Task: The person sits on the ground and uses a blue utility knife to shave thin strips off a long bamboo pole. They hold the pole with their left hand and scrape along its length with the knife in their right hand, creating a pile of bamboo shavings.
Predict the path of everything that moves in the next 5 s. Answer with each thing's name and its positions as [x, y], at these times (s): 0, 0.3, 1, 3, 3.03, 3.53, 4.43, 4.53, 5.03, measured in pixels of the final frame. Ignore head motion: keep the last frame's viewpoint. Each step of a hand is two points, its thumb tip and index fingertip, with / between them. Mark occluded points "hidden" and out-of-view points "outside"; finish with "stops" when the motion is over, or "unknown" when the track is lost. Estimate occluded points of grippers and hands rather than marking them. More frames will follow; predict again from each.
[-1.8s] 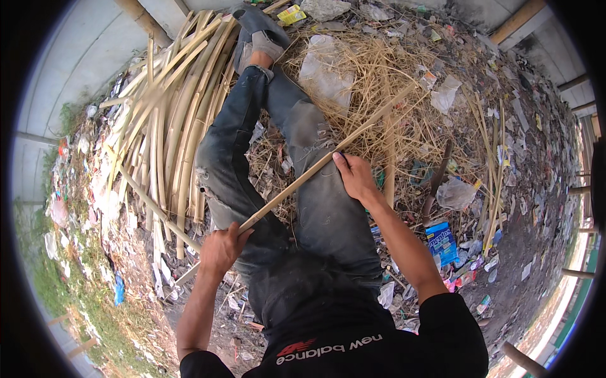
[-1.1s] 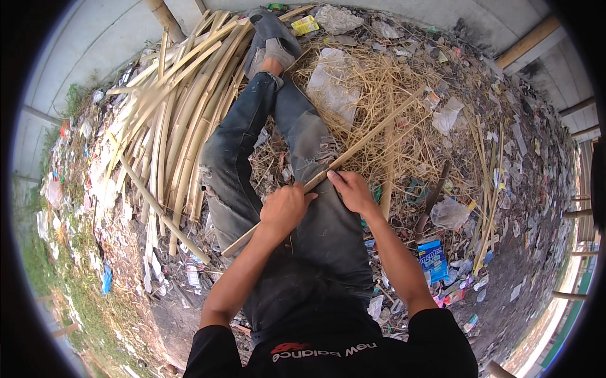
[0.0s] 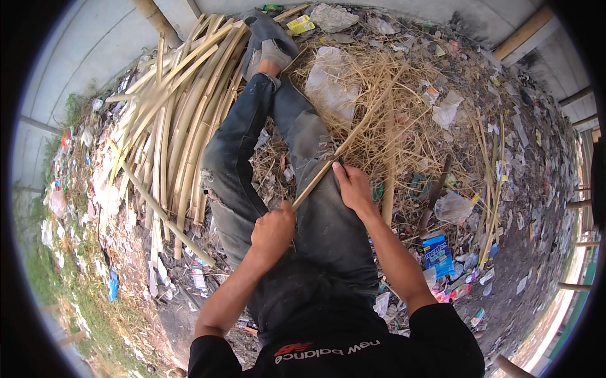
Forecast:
long flat bamboo strip: [317, 179] [324, 172] [334, 145] [202, 186] [203, 193] [302, 195] [285, 227] [272, 237] [281, 228]
blue utility knife: [338, 163] [328, 180] [357, 155] [351, 202] [351, 202] [355, 171] [343, 183] [361, 172] [359, 182]
left hand: [292, 214]/[282, 215] [304, 205]/[293, 206] [307, 201]/[304, 178] [239, 193]/[245, 162] [240, 198]/[246, 169] [298, 207]/[290, 211] [280, 236]/[273, 235] [266, 248]/[259, 248] [287, 233]/[276, 245]
right hand: [334, 164]/[340, 180] [322, 181]/[334, 193] [337, 151]/[341, 158] [339, 221]/[327, 190] [341, 222]/[327, 192] [353, 177]/[361, 180] [337, 186]/[348, 197] [359, 170]/[367, 185] [357, 183]/[365, 192]

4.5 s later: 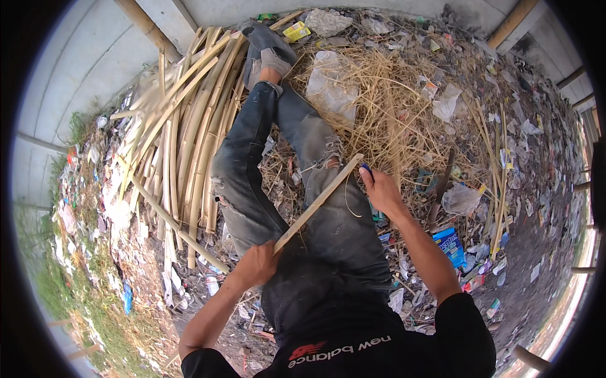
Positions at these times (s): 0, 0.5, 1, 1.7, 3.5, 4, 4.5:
long flat bamboo strip: [284, 240] [292, 230] [299, 226] [298, 226] [296, 227] [299, 228] [303, 220]
blue utility knife: [366, 170] [365, 180] [380, 160] [385, 156] hidden [371, 179] [389, 167]
left hand: [278, 251]/[272, 251] [299, 235]/[288, 247] [309, 230]/[298, 241] [298, 231]/[292, 232] [302, 232]/[289, 246] [304, 231]/[295, 242] [302, 229]/[289, 227]
right hand: [365, 168]/[373, 183] [363, 181]/[372, 190] [368, 165]/[377, 178] [374, 160]/[381, 170] unknown

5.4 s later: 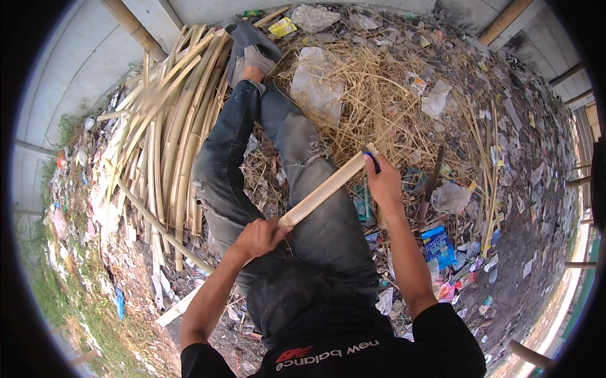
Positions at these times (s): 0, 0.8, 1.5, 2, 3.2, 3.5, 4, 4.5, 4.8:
long flat bamboo strip: [288, 221] [288, 226] [301, 215] [318, 194] [305, 211] [307, 209] [273, 242] [309, 200] [292, 218]
blue utility knife: [372, 162] [361, 177] [347, 180] [330, 200] [340, 194] [331, 197] [412, 155] [334, 198] [325, 205]
left hand: [289, 230]/[276, 228] [294, 232]/[280, 241] [307, 220]/[295, 230] [319, 212]/[305, 223] [308, 225]/[300, 196] [306, 225]/[301, 197] [270, 259]/[266, 230] [307, 219]/[302, 191] [289, 238]/[282, 208]
right hand: [368, 157]/[372, 161] [349, 177]/[352, 177] [340, 177]/[347, 181] [323, 201]/[328, 198] [338, 200]/[350, 204] [326, 202]/[339, 205] [403, 159]/[404, 172] [329, 203]/[344, 211] [319, 209]/[335, 214]

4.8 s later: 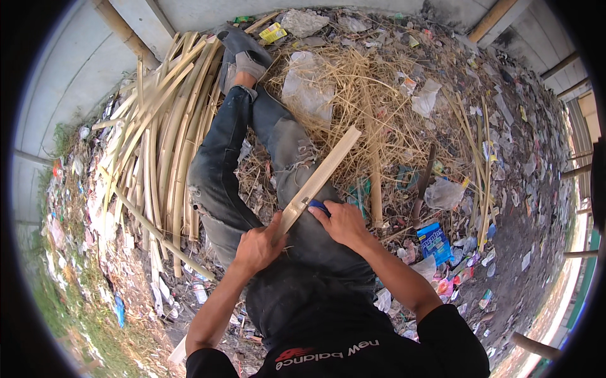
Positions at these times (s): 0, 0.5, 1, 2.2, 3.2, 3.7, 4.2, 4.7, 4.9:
long flat bamboo strip: [287, 219] [251, 262] [294, 209] [273, 233] [281, 218] [274, 223] [284, 222] [292, 216] [285, 217]
blue utility knife: [319, 206] [399, 146] [324, 205] [412, 138] [309, 205] [337, 170] [382, 145] [318, 208] [322, 195]
left hand: [285, 240]/[277, 210] [250, 279]/[242, 254] [296, 218]/[298, 207] [269, 242]/[275, 232] [279, 227]/[284, 216] [275, 234]/[275, 222] [285, 231]/[283, 216] [294, 224]/[291, 209] [287, 227]/[283, 211]
right hand: [313, 210]/[330, 214] [393, 146]/[397, 163] [319, 208]/[336, 213] [410, 139]/[409, 154] [306, 208]/[325, 210] [338, 173]/[351, 184] [382, 149]/[386, 163] [315, 211]/[332, 215] [319, 198]/[336, 203]

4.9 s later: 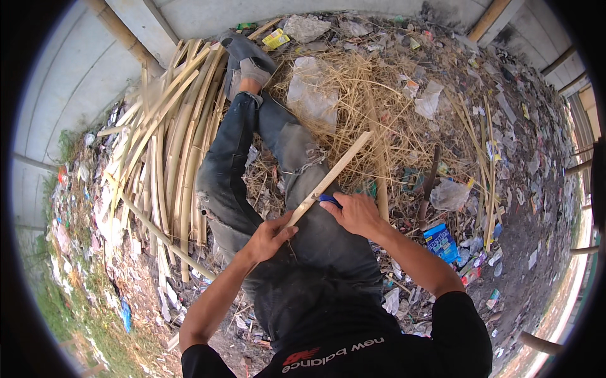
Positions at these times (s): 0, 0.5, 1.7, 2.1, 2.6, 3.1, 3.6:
long flat bamboo strip: [292, 221] [278, 244] [283, 234] [304, 206] [292, 216] [275, 244] [290, 228]
blue utility knife: [329, 199] [420, 135] [400, 153] [332, 201] [328, 200] [405, 142] [338, 194]
left hand: [295, 231]/[290, 215] [281, 254]/[276, 234] [284, 250]/[275, 226] [303, 222]/[295, 197] [287, 240]/[282, 210] [273, 263]/[268, 236] [284, 249]/[280, 220]
right hand: [325, 202]/[342, 207] [417, 136]/[419, 151] [396, 153]/[401, 166] [329, 205]/[344, 210] [330, 195]/[344, 200] [401, 143]/[406, 160] [337, 193]/[350, 197]

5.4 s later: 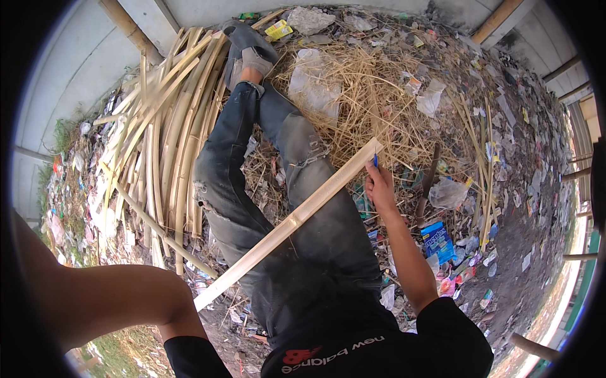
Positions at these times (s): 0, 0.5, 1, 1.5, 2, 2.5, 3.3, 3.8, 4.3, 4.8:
long flat bamboo strip: [282, 232] [282, 232] [282, 232] [293, 222] [296, 218] [298, 218] [267, 248] [284, 233] [295, 213] [270, 240]
blue utility knife: [375, 161] [366, 165] [354, 167] [347, 192] [331, 205] [323, 207] [382, 151] [367, 162] [318, 203] [415, 137]
right hand: [368, 162]/[365, 173] [359, 165]/[356, 174] [354, 171]/[351, 187] [342, 195]/[350, 201] [326, 208]/[342, 213] [317, 212]/[336, 216] [378, 151]/[385, 169] [361, 163]/[370, 181] [312, 206]/[333, 214] [411, 133]/[414, 151]

